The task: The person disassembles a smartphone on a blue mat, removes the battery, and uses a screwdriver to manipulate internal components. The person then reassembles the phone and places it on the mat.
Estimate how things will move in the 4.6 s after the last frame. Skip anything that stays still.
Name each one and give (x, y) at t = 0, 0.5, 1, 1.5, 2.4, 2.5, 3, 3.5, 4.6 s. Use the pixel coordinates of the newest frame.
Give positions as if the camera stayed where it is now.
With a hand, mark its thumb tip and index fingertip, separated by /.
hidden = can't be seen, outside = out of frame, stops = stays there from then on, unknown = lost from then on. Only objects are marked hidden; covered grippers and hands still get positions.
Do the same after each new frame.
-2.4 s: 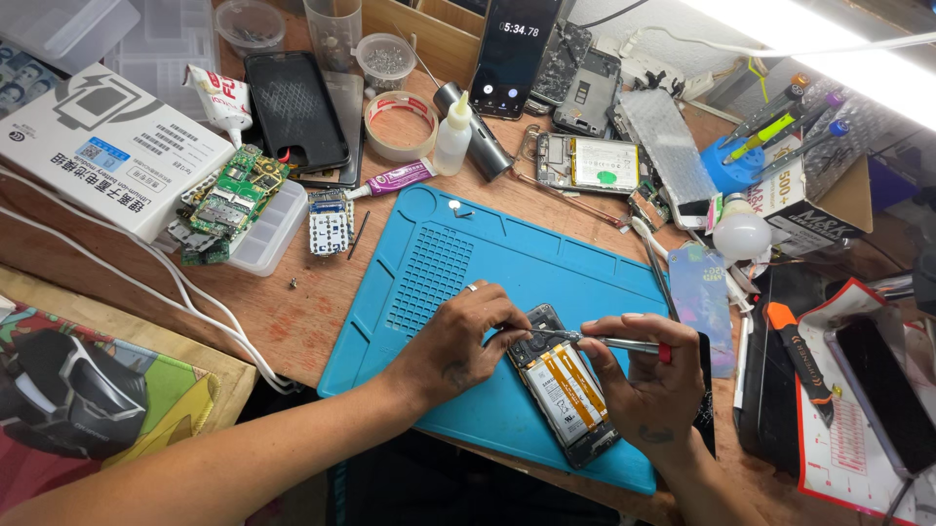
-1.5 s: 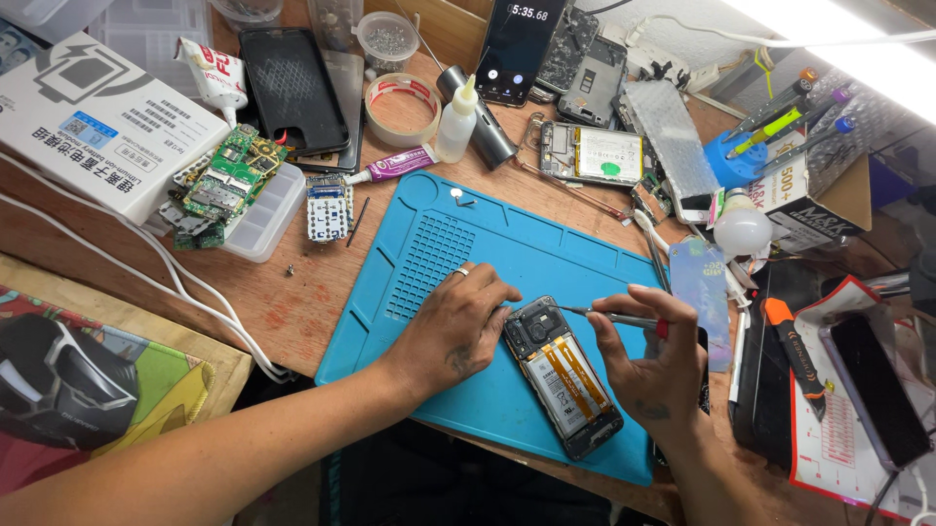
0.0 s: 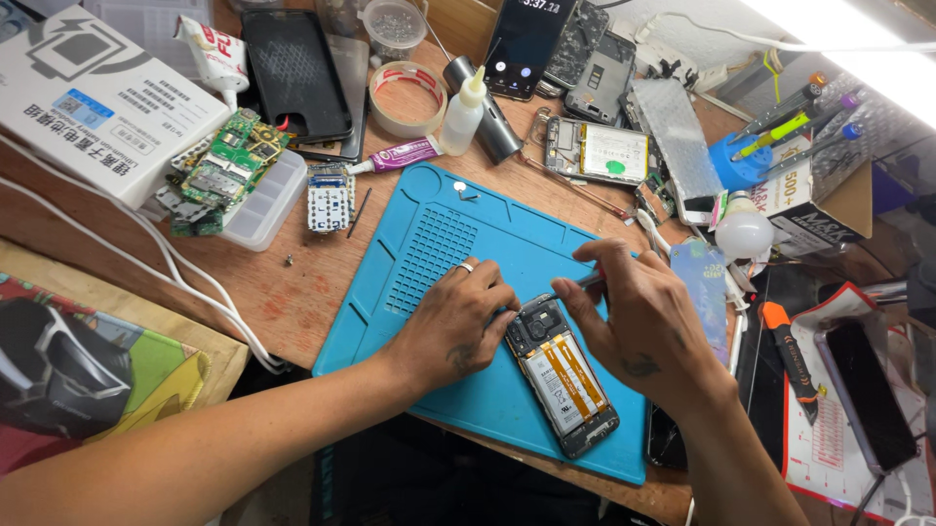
red-capped precision screwdriver: (588, 282) (581, 287) (573, 290) hidden hidden hidden (577, 292) (580, 288) (574, 247)
right hand: (561, 290)/(584, 262) (559, 292)/(573, 266) (554, 301)/(574, 271) (549, 294)/(573, 280) (559, 293)/(576, 283) (555, 290)/(578, 285) (556, 301)/(575, 281) (563, 294)/(587, 279) (561, 263)/(576, 241)

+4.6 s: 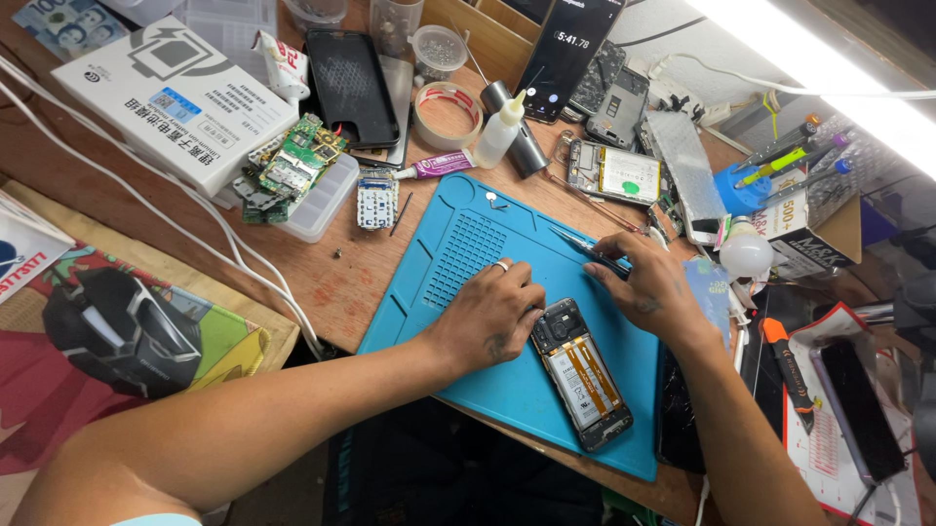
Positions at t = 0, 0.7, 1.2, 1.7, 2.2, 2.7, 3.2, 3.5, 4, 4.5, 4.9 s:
small white button with flex cable: (493, 200) (495, 199) (510, 235) (526, 272) (544, 312) (559, 308) hidden hidden hidden hidden hidden
left hand: (537, 316)/(532, 313) (537, 311)/(533, 310) (539, 308)/(536, 306) (536, 305)/(534, 307) (534, 306)/(536, 305) (534, 307)/(534, 309) (525, 309)/(532, 313) (538, 309)/(533, 311) (540, 306)/(537, 304) (544, 384)/(555, 332) (539, 387)/(559, 336)
right hand: (586, 269)/(599, 250) (508, 214)/(503, 197) (587, 231)/(582, 226) (606, 331)/(581, 325) (574, 340)/(545, 325) (586, 328)/(570, 304) (577, 336)/(566, 316) stops

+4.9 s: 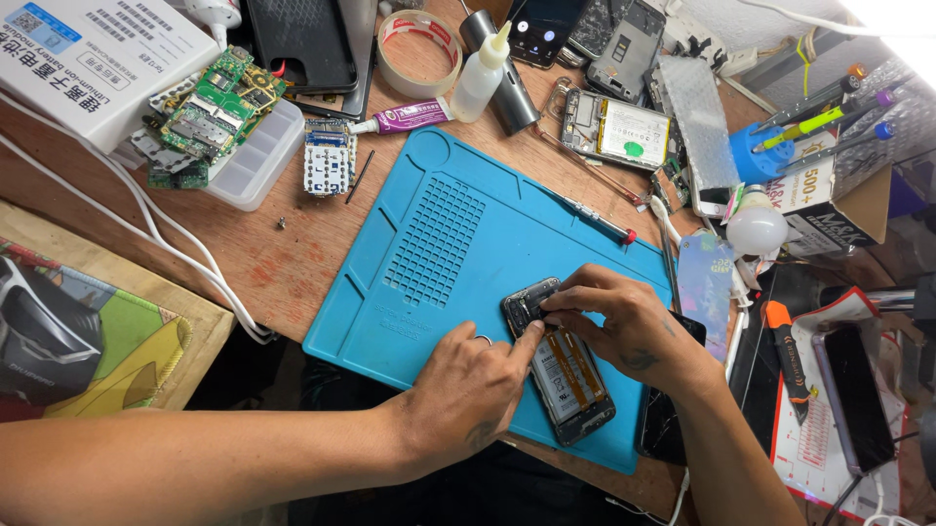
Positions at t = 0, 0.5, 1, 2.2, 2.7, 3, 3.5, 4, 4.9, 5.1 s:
left hand: (511, 380)/(536, 324) (531, 365)/(530, 349) (516, 324)/(525, 313) (511, 356)/(527, 318) (506, 367)/(525, 321) (503, 370)/(523, 319) (506, 371)/(522, 321) (509, 368)/(524, 317) (508, 377)/(521, 320) (506, 378)/(521, 324)
right hand: (557, 325)/(545, 306) (557, 324)/(545, 300) (544, 330)/(537, 307) (537, 308)/(537, 284) (525, 300)/(525, 285) stops

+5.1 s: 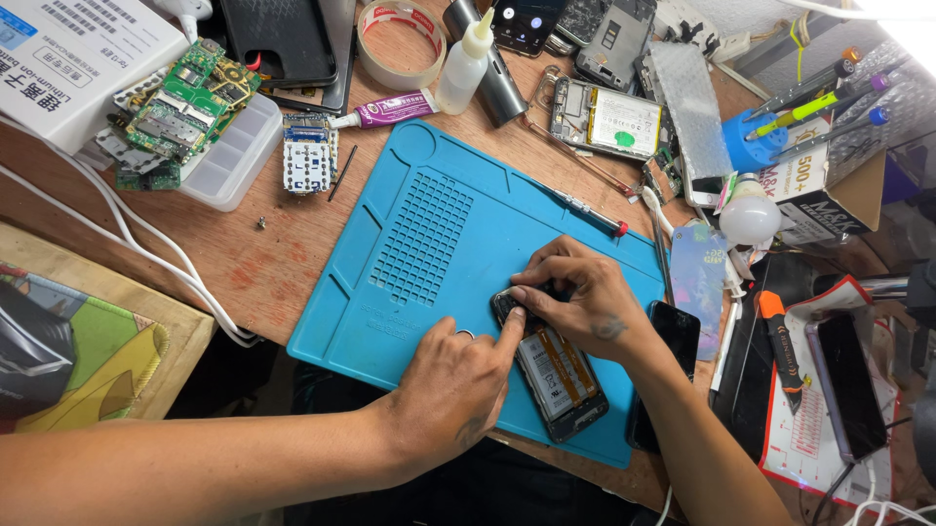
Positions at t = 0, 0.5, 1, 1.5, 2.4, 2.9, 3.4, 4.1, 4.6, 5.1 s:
opened smartphone with exposed battery: (551, 365) (552, 374) (549, 369) (549, 360) (551, 341) (543, 317) (579, 285) (640, 39) (625, 12) (611, 9)
left hand: (498, 375)/(514, 321) (490, 374)/(511, 319) (502, 376)/(511, 325) (507, 378)/(519, 327) (515, 352)/(518, 305) (524, 389)/(535, 371) (523, 391)/(532, 387) (512, 393)/(507, 396) (502, 399)/(507, 392) (508, 388)/(503, 396)
right hand: (513, 298)/(514, 285) (515, 302)/(515, 291) (560, 311)/(551, 281) (523, 405)/(572, 346) (528, 391)/(585, 329) (531, 375)/(584, 298) (567, 344)/(609, 253) (608, 79)/(679, 49) (601, 27)/(642, 25) (600, 51)/(642, 24)

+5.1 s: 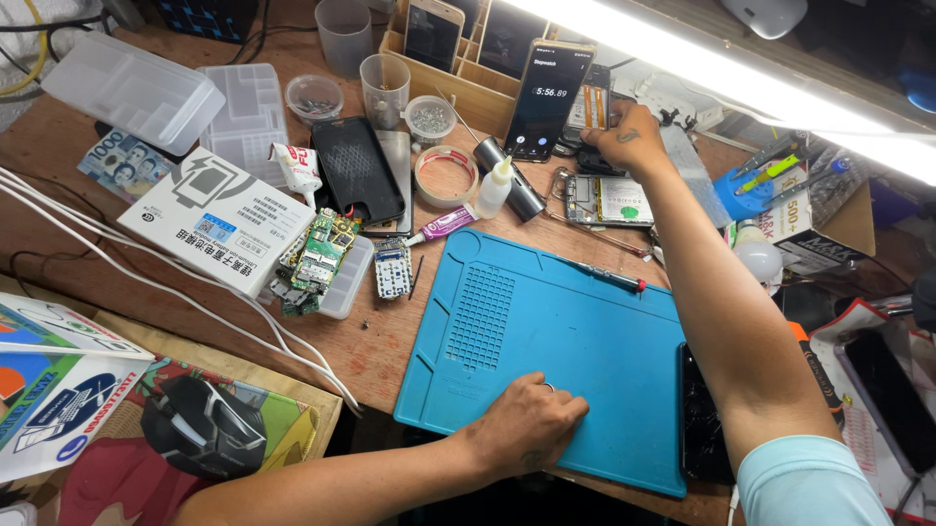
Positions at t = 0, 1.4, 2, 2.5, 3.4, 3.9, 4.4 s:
black smartphone with cracked screen: (703, 416) (701, 404) (690, 391) (617, 358) (570, 345) (578, 354) (573, 390)
white charging cable: (734, 503) (734, 503) (734, 503) (734, 503) outside hidden hidden
left hand: (562, 420)/(559, 427) (566, 422)/(565, 421) (571, 419)/(566, 422) (606, 458)/(591, 388) (547, 377)/(545, 374) (554, 382)/(552, 381) (561, 371)/(540, 375)
right hand: (586, 136)/(616, 108) (668, 441)/(744, 394) (667, 434)/(739, 375) (584, 392)/(656, 320) outside outside (627, 394)/(635, 326)

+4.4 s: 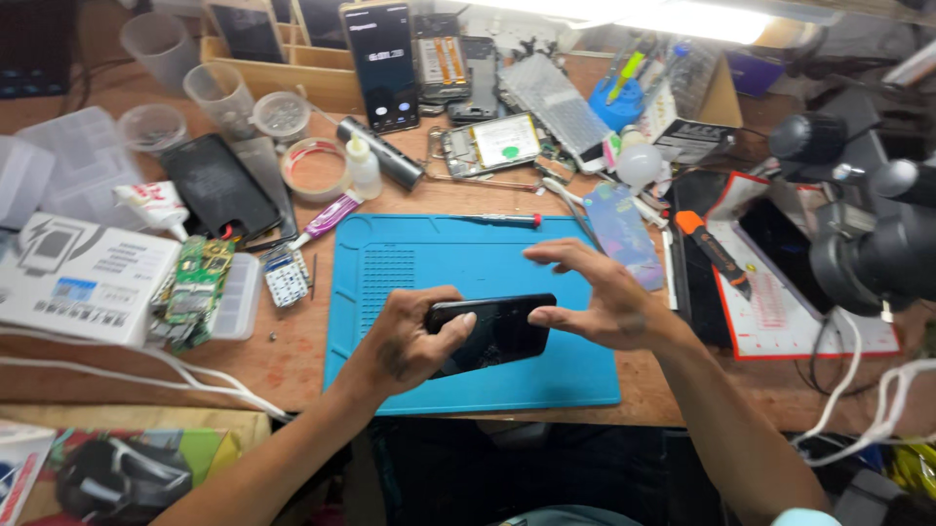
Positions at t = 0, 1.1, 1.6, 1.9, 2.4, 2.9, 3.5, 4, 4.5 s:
black smartphone with cracked screen: (490, 333) (423, 262) (425, 271) (421, 275) (421, 278) (431, 279) (433, 281) (434, 280) (418, 275)
left hand: (469, 319)/(457, 329) (455, 289)/(420, 269) (444, 293)/(414, 274) (444, 297)/(416, 275) (444, 299)/(418, 287) (454, 298)/(425, 282) (456, 300)/(429, 290) (455, 298)/(425, 285) (414, 282)/(411, 290)
right hand: (535, 321)/(531, 258) (473, 324)/(451, 299) (473, 321)/(451, 306) (470, 320)/(448, 305) (503, 275)/(490, 254) (738, 37)/(763, 8) (758, 14)/(757, 1) (718, 95)/(716, 104) (489, 281)/(487, 284)

